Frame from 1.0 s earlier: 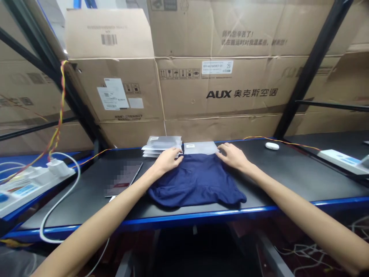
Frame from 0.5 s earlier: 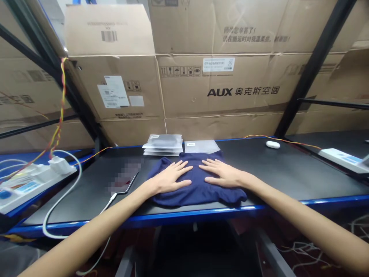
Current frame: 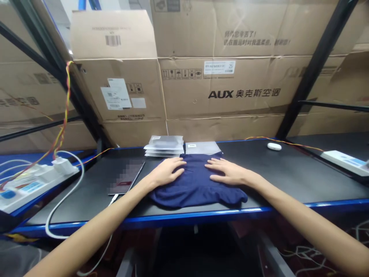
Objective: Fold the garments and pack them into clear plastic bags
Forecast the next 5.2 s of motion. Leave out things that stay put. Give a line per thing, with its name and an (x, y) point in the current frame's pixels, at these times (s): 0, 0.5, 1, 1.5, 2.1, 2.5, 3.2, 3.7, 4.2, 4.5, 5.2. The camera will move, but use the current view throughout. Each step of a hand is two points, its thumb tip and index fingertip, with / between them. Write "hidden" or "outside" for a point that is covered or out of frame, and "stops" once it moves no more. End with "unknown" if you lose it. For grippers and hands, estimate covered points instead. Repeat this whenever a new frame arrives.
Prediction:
frosted plastic bag with white label: (167, 141) (168, 141) (192, 156) (202, 165) (198, 164) (197, 165) (198, 163) (196, 163) stops
black underwear: hidden hidden (193, 155) (203, 164) (199, 163) (197, 162) (199, 161) (197, 162) (194, 161) (195, 165) (196, 166)
left hand: (183, 170)/(187, 163) (165, 147)/(171, 141) (190, 162)/(200, 152) (180, 180)/(202, 168) (175, 171)/(178, 173) (173, 172)/(176, 172) (174, 172)/(175, 174) (170, 169)/(176, 170) (165, 164)/(172, 165) (181, 175)/(190, 174) (192, 170)/(199, 168)
right hand: (211, 179)/(205, 166) (211, 179)/(204, 166) (220, 165)/(214, 158) (221, 165)/(214, 164) (222, 165)/(215, 163) (202, 171)/(196, 169) (181, 175)/(182, 176) (200, 173)/(204, 176) (218, 169)/(220, 173) stops

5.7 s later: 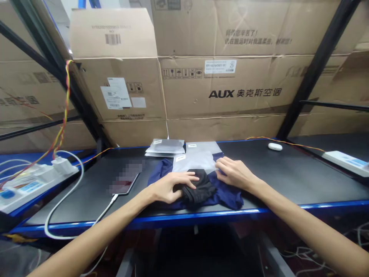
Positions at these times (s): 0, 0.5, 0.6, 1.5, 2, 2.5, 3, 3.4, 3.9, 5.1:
frosted plastic bag with white label: (194, 162) (199, 158) (204, 152) (202, 147) stops
black underwear: (196, 187) (196, 188) (196, 187) (203, 178) (207, 173) (209, 172) (216, 169) (216, 171) (215, 168) (206, 169)
left hand: (179, 191)/(197, 190) (175, 190)/(198, 191) (175, 190)/(197, 191) (190, 178)/(198, 169) (202, 183)/(205, 169) (193, 177)/(205, 172) (216, 171)/(217, 162) (228, 178)/(220, 169) (206, 162)/(207, 152) (201, 175)/(199, 172)
right hand: (218, 170)/(218, 170) (221, 162)/(212, 162) (224, 156)/(216, 155) (221, 168)/(214, 162) (225, 172)/(217, 166) (228, 177)/(220, 168) (232, 165)/(225, 161) (229, 169)/(220, 163) (229, 175)/(221, 164) (229, 175)/(220, 165)

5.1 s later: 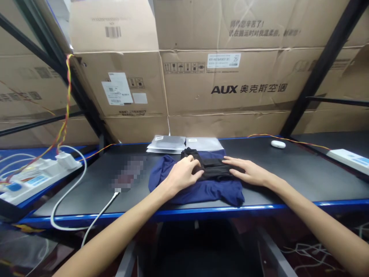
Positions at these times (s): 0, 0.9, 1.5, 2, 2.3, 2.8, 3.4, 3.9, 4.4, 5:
black underwear: (208, 165) (195, 168) (196, 168) (192, 176) (193, 175) (196, 174) (198, 172) (196, 173) (195, 174) (196, 176)
left hand: (202, 171)/(200, 169) (166, 161)/(170, 156) (174, 165)/(175, 165) (170, 195)/(174, 196) (177, 177)/(178, 180) (185, 150)/(189, 151) (189, 150)/(190, 152) (191, 167)/(194, 159) unknown
right hand: (231, 172)/(221, 162) (232, 172)/(222, 161) (230, 170)/(226, 169) (238, 194)/(232, 197) (235, 180)/(231, 182) (223, 159)/(221, 161) (222, 151)/(223, 151) (214, 157)/(212, 154) (209, 183)/(202, 166) (210, 182)/(203, 166)

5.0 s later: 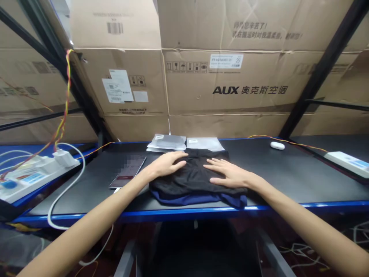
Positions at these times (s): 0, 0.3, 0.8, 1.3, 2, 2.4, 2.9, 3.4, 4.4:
frosted plastic bag with white label: (169, 141) (170, 141) (180, 140) (203, 160) (200, 161) (200, 161) (200, 160) (197, 159) (193, 158)
black underwear: (170, 140) (172, 140) (182, 139) (203, 159) (201, 160) (201, 157) (201, 158) (198, 158) (195, 161)
left hand: (184, 163)/(189, 156) (166, 148)/(174, 139) (177, 146)/(185, 136) (188, 173)/(200, 162) (175, 170)/(179, 170) (175, 170)/(177, 170) (173, 169)/(177, 172) (168, 164)/(175, 167) (187, 173)/(196, 170)

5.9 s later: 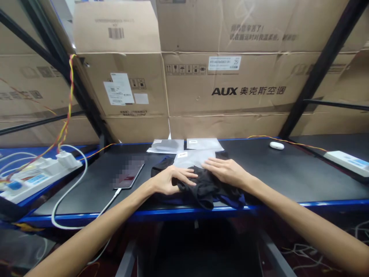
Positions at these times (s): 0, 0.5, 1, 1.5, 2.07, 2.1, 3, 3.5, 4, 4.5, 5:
frosted plastic bag with white label: (194, 158) (204, 142) stops
black underwear: (199, 185) (200, 183) (203, 180) (209, 172) (209, 169) (209, 169) (218, 169) (215, 165) (204, 168) (207, 167) (201, 165)
left hand: (183, 189)/(198, 186) (180, 187)/(198, 183) (180, 182)/(199, 177) (198, 171)/(206, 162) (191, 171)/(207, 166) (191, 170)/(207, 167) (219, 175)/(217, 168) (210, 161)/(208, 159) (183, 169)/(185, 167) (206, 168)/(194, 171) (172, 157)/(170, 161)
right hand: (213, 169)/(203, 166) (219, 144)/(212, 143) (219, 149)/(212, 145) (224, 166)/(216, 160) (229, 172)/(220, 165) (229, 172)/(220, 165) (229, 167)/(222, 162) (228, 174)/(221, 163) stops

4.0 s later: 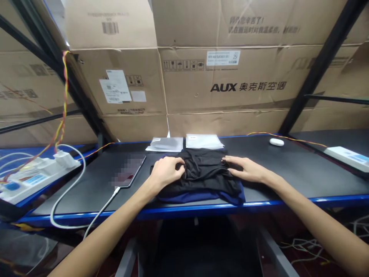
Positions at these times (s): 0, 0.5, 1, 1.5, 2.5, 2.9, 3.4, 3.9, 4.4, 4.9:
black underwear: (204, 165) (206, 165) (200, 163) (193, 165) (196, 167) (194, 173) stops
left hand: (182, 167)/(184, 165) (205, 166)/(194, 169) (171, 156)/(169, 159) (155, 165)/(154, 164) (164, 171)/(163, 171) (166, 186)/(167, 189) (181, 164)/(183, 162) (185, 144)/(187, 144) (187, 145)/(187, 147) (192, 175)/(194, 160)
right hand: (229, 171)/(221, 161) (229, 170)/(221, 161) (229, 170)/(221, 161) (229, 170)/(221, 161) (234, 175)/(231, 176) (234, 192)/(227, 193) (228, 164)/(223, 160) (224, 148)/(231, 152) (223, 148)/(228, 151) (206, 179)/(199, 162)

